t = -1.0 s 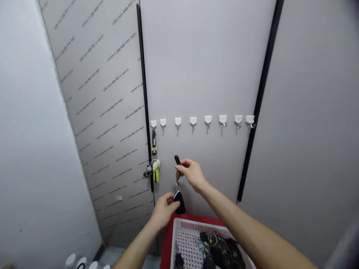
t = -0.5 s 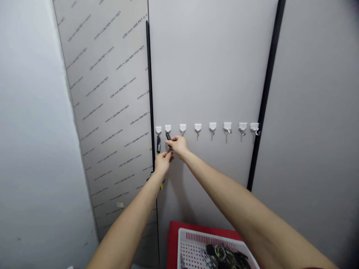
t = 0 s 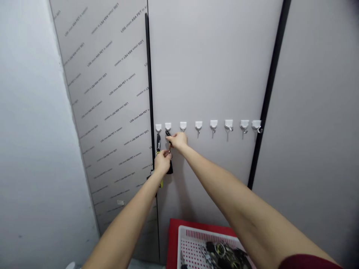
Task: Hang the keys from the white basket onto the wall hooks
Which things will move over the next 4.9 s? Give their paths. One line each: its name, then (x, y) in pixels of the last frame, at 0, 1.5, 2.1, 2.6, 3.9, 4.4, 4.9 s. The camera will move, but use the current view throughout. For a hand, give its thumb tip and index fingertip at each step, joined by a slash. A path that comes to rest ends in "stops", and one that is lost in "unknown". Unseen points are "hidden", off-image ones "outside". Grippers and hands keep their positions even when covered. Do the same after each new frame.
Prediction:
key ring with olive charm: (223, 253) (220, 259) (219, 255) (205, 215) (183, 148) stops
left hand: (170, 155)/(170, 151) (210, 257)/(213, 245) (213, 238)/(214, 241) (204, 195)/(202, 196) (180, 193)/(182, 187) (199, 265)/(203, 256) outside/(203, 261)
right hand: (166, 138)/(169, 140) (233, 268)/(226, 258) (215, 241)/(213, 247) (205, 198)/(207, 202) (202, 186)/(198, 187) outside/(212, 263) outside

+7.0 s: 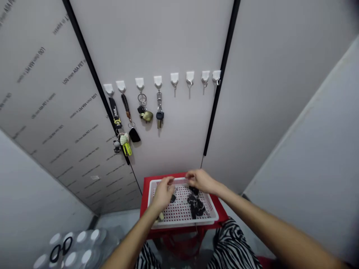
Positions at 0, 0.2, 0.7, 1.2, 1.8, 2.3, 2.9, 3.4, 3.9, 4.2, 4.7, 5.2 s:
small bunch of black keys: (198, 205) (198, 203) (194, 195) (188, 174) (177, 103) stops
bunch of round black-headed keys: (172, 198) (172, 198) (172, 198) (172, 198) (172, 198) (172, 198) (169, 197) (170, 190) (191, 102) (190, 86) (191, 99) (191, 99)
left hand: (172, 186)/(174, 178) (179, 201)/(182, 193) (175, 200)/(178, 192) (181, 178)/(182, 173) (172, 104)/(171, 98) (165, 139)/(166, 134) (166, 199)/(169, 193) (166, 187)/(171, 188) (189, 105)/(191, 97) (189, 90)/(193, 84) (179, 151)/(181, 144) (183, 199)/(186, 193)
right hand: (189, 181)/(186, 180) (200, 201)/(193, 194) (193, 188)/(193, 191) (187, 168)/(188, 170) (177, 85)/(178, 86) (183, 111)/(181, 106) (173, 202)/(172, 200) (171, 185)/(170, 187) (194, 90)/(195, 93) (195, 78)/(195, 79) (194, 136)/(190, 133) (196, 186)/(193, 188)

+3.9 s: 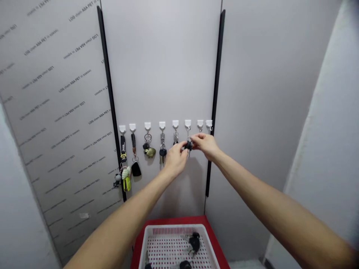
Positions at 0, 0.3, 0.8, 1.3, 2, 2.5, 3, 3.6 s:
bunch of round black-headed keys: (188, 146) (187, 132) (189, 140) stops
bunch of black-headed keys: (194, 242) (194, 242) (194, 242) (194, 240) (189, 234) (180, 217) (191, 201) (201, 135)
left hand: (186, 150)/(188, 143) (186, 137)/(190, 132) (178, 192)/(180, 183) (182, 258)/(186, 248) (190, 243)/(194, 236) (182, 219)/(184, 220) (180, 197)/(181, 196) (201, 154)/(201, 148)
right hand: (191, 137)/(191, 140) (191, 127)/(191, 128) (192, 176)/(188, 173) (197, 239)/(194, 241) (186, 220)/(191, 225) (186, 221)/(184, 219) (195, 195)/(194, 198) (204, 129)/(203, 132)

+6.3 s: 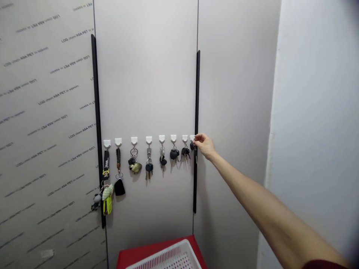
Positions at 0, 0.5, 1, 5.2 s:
black keys with long head: (194, 147) (195, 152) (194, 155) (194, 155)
right hand: (195, 143)/(195, 139) (197, 147)/(196, 145) (183, 186)/(178, 175) unknown

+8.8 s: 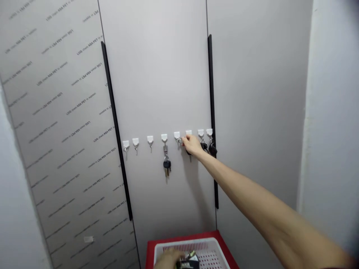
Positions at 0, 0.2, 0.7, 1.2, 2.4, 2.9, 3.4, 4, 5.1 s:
lanyard keychain with neon yellow fob: (169, 252) outside outside outside outside outside outside outside outside
keys with silver clip: (167, 163) (167, 163) (160, 150) (161, 147) hidden hidden hidden hidden hidden
small bunch of black keys: (182, 143) (174, 134) hidden hidden hidden hidden hidden hidden hidden
bunch of round black-headed keys: (190, 152) (190, 152) (190, 152) (195, 145) hidden hidden hidden hidden hidden
black keys with long head: (213, 150) (213, 150) (213, 150) (213, 150) (212, 148) (207, 194) outside hidden hidden
right hand: (182, 138)/(181, 143) (175, 131)/(175, 136) (196, 221)/(196, 227) (194, 147)/(194, 145) (217, 147)/(215, 148) unknown

